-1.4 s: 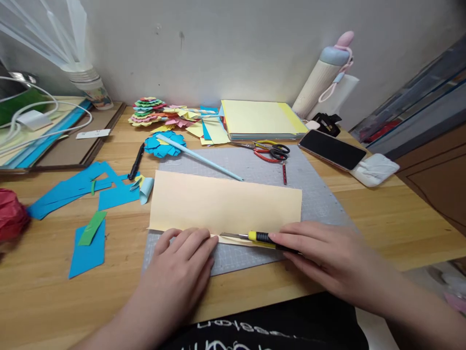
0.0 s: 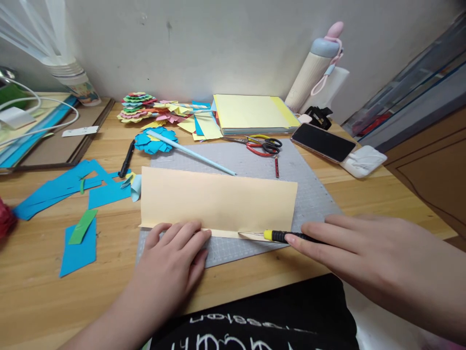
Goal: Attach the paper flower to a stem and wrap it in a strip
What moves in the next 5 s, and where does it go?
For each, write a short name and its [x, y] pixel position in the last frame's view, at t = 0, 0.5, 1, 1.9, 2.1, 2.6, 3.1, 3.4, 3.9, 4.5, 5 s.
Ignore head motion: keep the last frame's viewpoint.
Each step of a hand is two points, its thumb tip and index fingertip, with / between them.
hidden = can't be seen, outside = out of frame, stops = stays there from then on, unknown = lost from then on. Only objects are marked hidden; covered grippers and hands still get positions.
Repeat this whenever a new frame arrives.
yellow and black utility knife: [287, 237] [328, 233] [333, 224] [296, 235] [267, 240] [229, 236] [227, 243] [230, 240] [239, 228] [262, 225] [279, 224]
cream paper sheet: [218, 204] [216, 204] [224, 197] [227, 208] [225, 206] [230, 210] [224, 208] stops
left hand: [203, 248]/[210, 237] [203, 248]/[211, 240] [208, 216]/[210, 223] [191, 253]/[207, 242] [187, 265]/[203, 243] [175, 270]/[187, 250] stops
right hand: [330, 245]/[289, 243] [346, 239]/[309, 221] [334, 228]/[323, 202] [306, 248]/[292, 226] [283, 250]/[260, 231] [252, 242]/[226, 234] [257, 257]/[223, 246] [262, 255]/[226, 240] [274, 232]/[236, 227] [303, 220]/[260, 225] [325, 217]/[277, 225]

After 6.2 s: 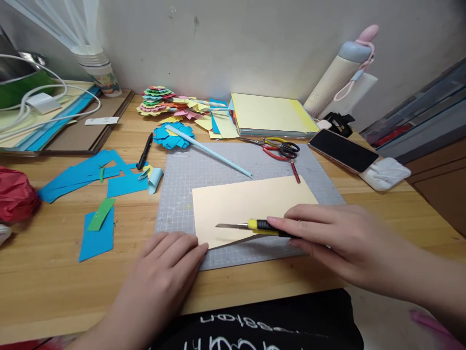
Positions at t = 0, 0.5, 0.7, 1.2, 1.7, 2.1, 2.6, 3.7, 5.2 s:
yellow and black utility knife: [268, 227] [246, 234] [244, 234] [244, 235] [248, 231] [261, 230] [275, 226] [274, 196] [329, 186]
cream paper sheet: [256, 208] [252, 208] [252, 208] [251, 208] [252, 209] [254, 209] [253, 209] [254, 212] [269, 212]
narrow cream paper strip: hidden hidden hidden hidden hidden hidden hidden [283, 259] [369, 276]
left hand: [196, 258]/[208, 249] [191, 268]/[204, 253] [190, 269]/[203, 254] [192, 267]/[204, 255] [194, 266]/[203, 260] [192, 265]/[201, 262] [193, 264]/[202, 261] [206, 256]/[213, 254] [217, 259]/[212, 261]
right hand: [303, 233]/[269, 221] [273, 235]/[243, 234] [271, 236]/[242, 235] [272, 235]/[241, 236] [283, 230]/[245, 232] [298, 227]/[259, 230] [314, 223]/[272, 228] [287, 204]/[271, 185] [330, 179]/[322, 184]

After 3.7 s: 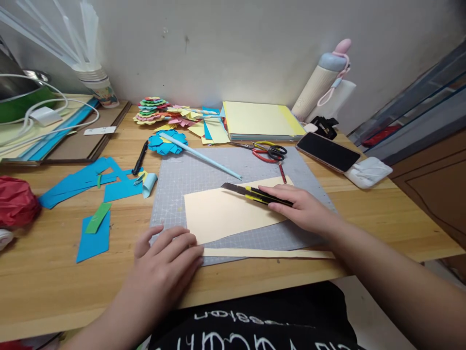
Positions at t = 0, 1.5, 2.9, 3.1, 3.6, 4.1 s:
yellow and black utility knife: [261, 196] [320, 184] [285, 210] [285, 210] [314, 198] hidden
narrow cream paper strip: [266, 254] [335, 263] [267, 272] [307, 284] [237, 182] [227, 193]
left hand: [196, 254]/[203, 252] [203, 254]/[199, 256] [189, 253]/[189, 258] [188, 253]/[188, 260] [176, 224]/[168, 237] [247, 230]/[252, 219]
right hand: [273, 204]/[257, 186] [310, 179]/[302, 184] [270, 195]/[271, 203] [269, 194]/[271, 203] [310, 187]/[302, 190] [248, 237]/[231, 249]

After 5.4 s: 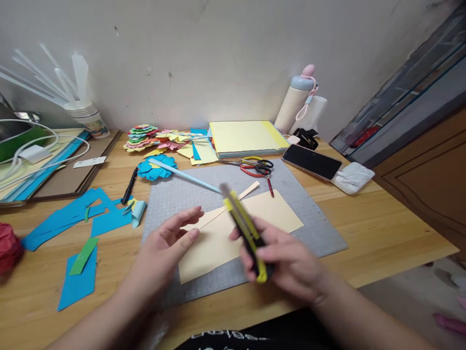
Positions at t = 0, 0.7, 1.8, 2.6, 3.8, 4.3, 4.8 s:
yellow and black utility knife: [246, 233] [321, 196] [327, 207] stops
cream paper sheet: [237, 231] [237, 231] [242, 238] [274, 127] [240, 139] stops
narrow cream paper strip: [221, 211] [225, 210] [230, 210] [316, 244] [227, 212] [230, 211] [234, 188]
left hand: [200, 228]/[203, 216] [191, 234]/[187, 236] [192, 241]/[192, 242] [210, 259]/[213, 272] [214, 238]/[215, 262] [212, 241]/[215, 261] [180, 211]/[179, 220]
right hand: [261, 246]/[239, 218] [324, 197]/[321, 188] [265, 215]/[266, 213] [277, 163]/[277, 157] [203, 229]/[189, 228] [246, 184]/[234, 186] [277, 161]/[266, 159]

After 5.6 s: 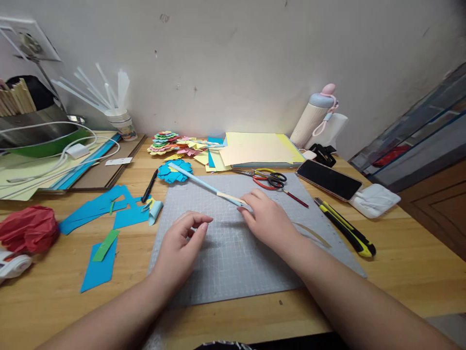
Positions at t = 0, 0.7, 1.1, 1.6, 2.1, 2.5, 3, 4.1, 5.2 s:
narrow cream paper strip: [295, 226] [256, 199] [318, 250] [295, 285] [303, 277] [224, 209] [210, 209] [201, 207] [201, 208]
blue paper flower with light blue stem: [183, 173] [191, 165] [214, 198] [186, 203] [188, 198] [185, 194] [186, 195] [187, 194] [190, 194]
left hand: [207, 222]/[213, 221] [194, 215]/[194, 211] [198, 222]/[197, 218] [205, 225]/[213, 221] [199, 220]/[210, 216] [198, 221]/[210, 217] [198, 221]/[212, 222] [199, 223]/[214, 224] [201, 223]/[216, 225]
right hand: [243, 207]/[240, 206] [242, 211]/[250, 227] [295, 273]/[291, 282] [234, 278]/[241, 294] [241, 272]/[233, 264] [229, 210]/[224, 224] [217, 210]/[222, 220] [200, 214]/[206, 223] [200, 215]/[204, 223]

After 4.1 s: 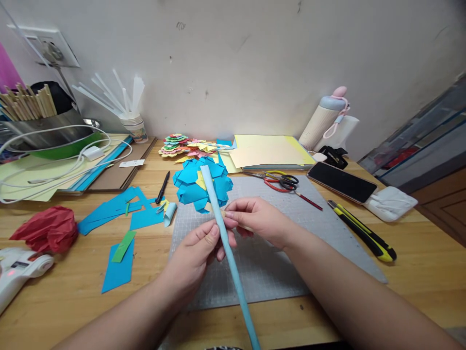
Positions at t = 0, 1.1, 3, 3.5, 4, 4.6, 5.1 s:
narrow cream paper strip: [224, 208] [225, 209] [282, 239] stops
blue paper flower with light blue stem: [210, 194] [211, 195] [218, 223] [218, 223] [218, 223] [218, 220] [219, 219]
white hot glue gun: [20, 265] [20, 265] hidden [228, 228] [277, 210] [271, 217] [255, 224]
right hand: [222, 215]/[227, 224] [222, 216]/[225, 224] [272, 210]/[270, 215] [228, 280]/[211, 253] [269, 225]/[264, 231] [262, 228]/[253, 228] [246, 238]/[235, 228]

